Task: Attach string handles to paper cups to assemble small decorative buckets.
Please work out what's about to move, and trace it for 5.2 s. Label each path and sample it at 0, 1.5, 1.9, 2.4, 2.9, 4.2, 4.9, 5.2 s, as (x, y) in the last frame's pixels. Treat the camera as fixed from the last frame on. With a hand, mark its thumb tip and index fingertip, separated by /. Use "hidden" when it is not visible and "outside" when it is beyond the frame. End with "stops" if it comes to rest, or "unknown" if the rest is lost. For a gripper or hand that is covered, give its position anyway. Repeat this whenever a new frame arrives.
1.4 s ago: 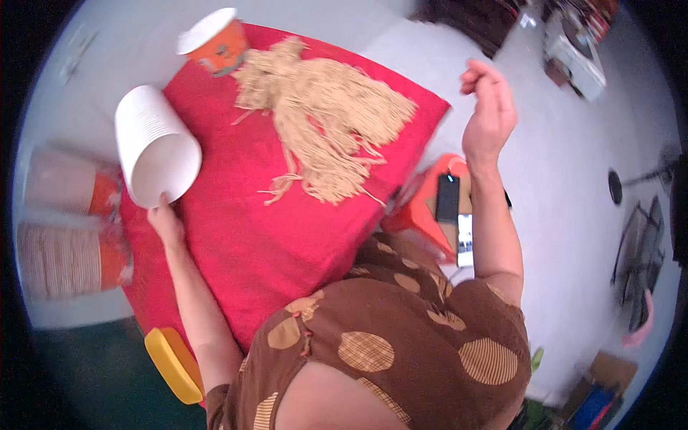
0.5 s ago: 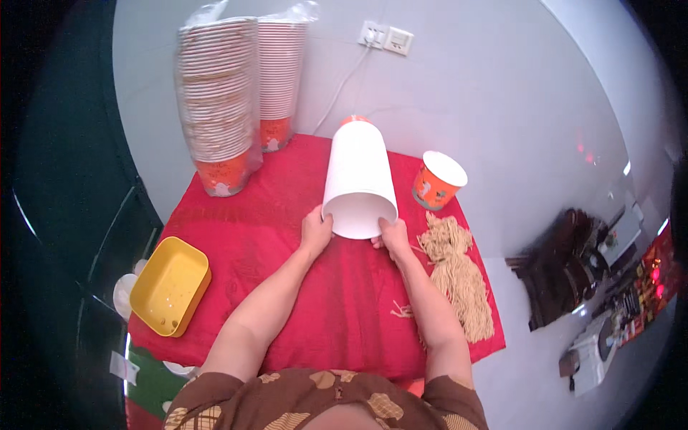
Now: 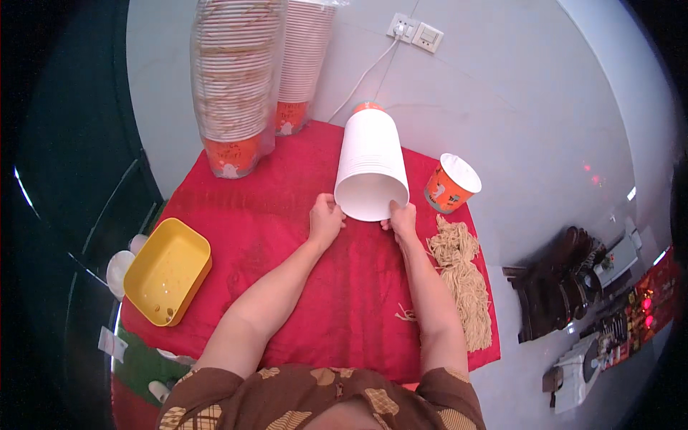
stack of nested paper buckets with white rims: (371, 161) (382, 172) stops
orange Halloween paper bucket: (372, 196) (396, 220) (398, 218) (387, 223) (368, 234) (331, 245) (339, 244) (342, 244)
left hand: (337, 205)/(337, 198) (337, 286)/(316, 238) (313, 349)/(293, 296) (248, 372)/(247, 360) (316, 245)/(317, 211) (297, 253)/(292, 213) (310, 246)/(282, 215) (336, 285)/(331, 283)
right hand: (392, 200)/(385, 203) (420, 244)/(412, 242) (423, 246)/(414, 241) (417, 249)/(403, 245) (402, 251)/(386, 254) (395, 261)/(383, 257) (364, 281)/(368, 272) (356, 286)/(360, 273)

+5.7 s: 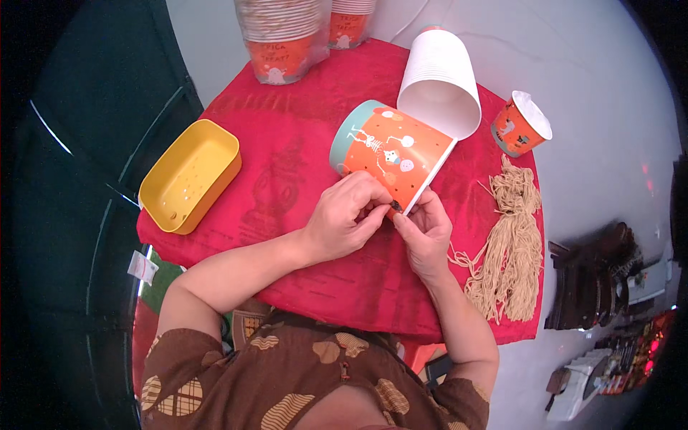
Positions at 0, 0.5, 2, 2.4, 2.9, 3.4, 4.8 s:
orange Halloween paper bucket: (393, 154) (404, 156) (417, 157) (417, 155) (417, 155) (415, 153) (399, 159)
left hand: (381, 207)/(385, 200) (388, 210)/(381, 202) (312, 149)/(306, 149) (190, 161)/(183, 166) (308, 290)/(347, 324) outside (394, 314)/(411, 301)
right hand: (394, 216)/(405, 201) (385, 220)/(395, 205) (399, 207)/(410, 205) (403, 203)/(412, 203) (409, 205)/(416, 204) (407, 203)/(415, 204) (441, 220)/(449, 199)

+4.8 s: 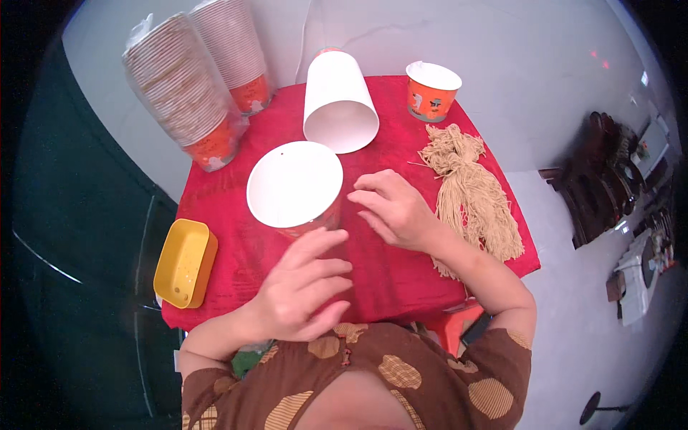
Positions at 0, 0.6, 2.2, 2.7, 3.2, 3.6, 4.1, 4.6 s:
orange Halloween paper bucket: (432, 91) (432, 91) (396, 239) (405, 252) (377, 241) (378, 243) (364, 264) (362, 263)
crumpled clear plastic bag: (427, 73) (427, 73) (427, 73) (392, 280) (484, 267) (451, 295) (437, 318) (434, 322)
small round green fruit: hidden hidden hidden hidden (392, 266) (392, 266) (392, 266) (353, 293)
left hand: (340, 299)/(344, 284) (372, 269)/(368, 269) (383, 292)/(347, 214) (383, 297)/(357, 220) (372, 295)/(339, 220) (319, 280)/(317, 236) (371, 268)/(365, 264) (364, 275)/(359, 270)
right hand: (366, 213)/(356, 195) (443, 148)/(444, 124) (437, 281)/(438, 235) (408, 266)/(392, 243) (474, 256)/(473, 230) (440, 265)/(437, 253) (432, 282)/(425, 272) (430, 282)/(426, 272)

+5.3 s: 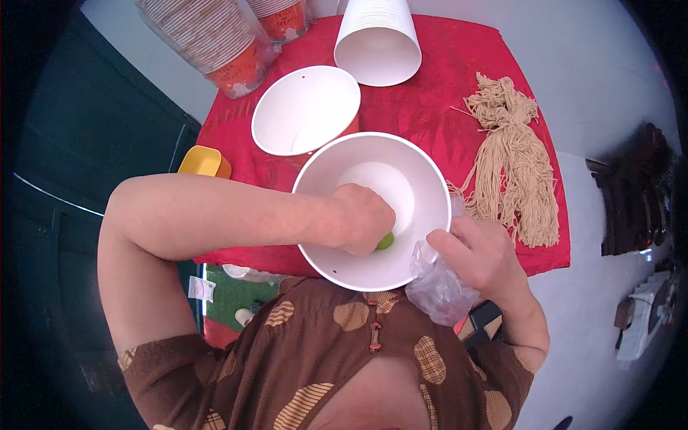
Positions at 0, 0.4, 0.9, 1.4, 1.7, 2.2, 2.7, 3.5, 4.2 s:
orange Halloween paper bucket: (372, 211) (380, 205) (379, 204) (490, 60) (489, 20) (469, 31) stops
crumpled clear plastic bag: (441, 285) (441, 282) (447, 279) (533, 165) (515, 72) (497, 57) (520, 21) (462, 9) (463, 9)
small round green fruit: (369, 263) (379, 285) hidden hidden hidden hidden hidden hidden hidden
left hand: (360, 238)/(357, 230) (356, 298)/(370, 265) outside/(382, 424) (237, 196)/(259, 211) (212, 160)/(236, 175) (239, 155)/(234, 150) (238, 157)/(229, 150) (241, 151)/(232, 149) (230, 147)/(251, 166)
right hand: (444, 252)/(442, 239) (446, 248)/(444, 236) (451, 247)/(445, 232) (525, 141)/(540, 122) (521, 59)/(524, 49) (501, 46)/(502, 42) (527, 20)/(529, 19) outside/(473, 3) (362, 139)/(353, 110)

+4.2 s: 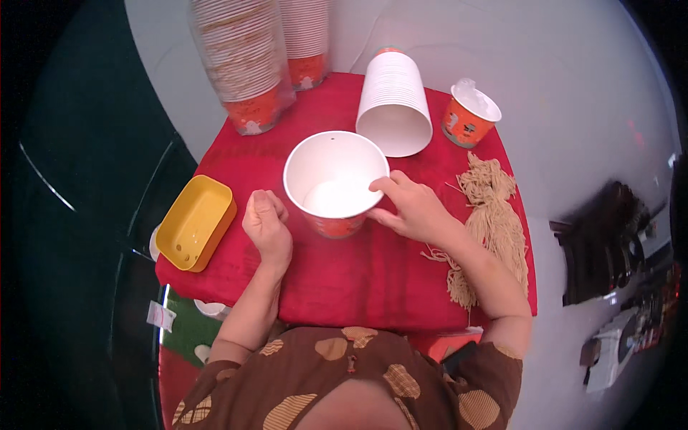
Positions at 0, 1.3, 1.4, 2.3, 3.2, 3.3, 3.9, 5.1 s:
orange Halloween paper bucket: (337, 183) (337, 178) (337, 178) (337, 178) (337, 178) (337, 178) (337, 178) (354, 181)
single tan string: hidden hidden (428, 254) (423, 243) (430, 241) (430, 241) (423, 246) (441, 229)
left hand: (259, 192)/(274, 214) (357, 295)/(360, 295) (350, 287)/(358, 274) (342, 260)/(339, 260) (361, 244)/(359, 264) (361, 246)/(358, 265) (324, 244)/(322, 239) (351, 171)/(347, 169)
right hand: (379, 208)/(376, 181) (424, 247)/(426, 244) (437, 243)/(437, 241) (360, 278)/(362, 273) (364, 254)/(366, 228) (363, 256)/(364, 231) (358, 258)/(363, 258) (390, 219)/(393, 226)

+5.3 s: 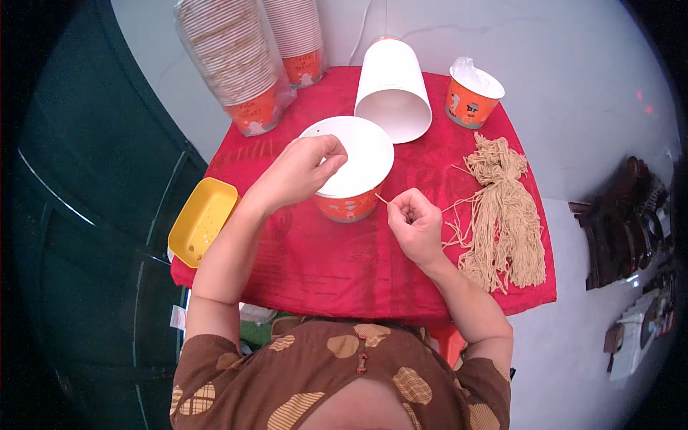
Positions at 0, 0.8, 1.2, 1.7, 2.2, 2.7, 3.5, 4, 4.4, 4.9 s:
single tan string: (444, 210) (443, 209) (440, 211) (443, 211) (439, 212) (445, 211) (449, 209) (439, 208) (363, 273) (364, 275)
left hand: (343, 157)/(341, 158) (343, 165)/(341, 164) (360, 182)/(371, 170) (372, 205)/(367, 204) (357, 198)/(352, 197) (369, 206)/(363, 207) (375, 203)/(372, 206) stops
right hand: (390, 207)/(395, 213) (387, 206)/(393, 210) (381, 198)/(386, 202) (384, 197)/(381, 218) (369, 191)/(369, 205) (386, 188)/(396, 197) (387, 195)/(396, 204) (368, 232)/(375, 231) (377, 211)/(383, 213) (391, 198)/(388, 189)

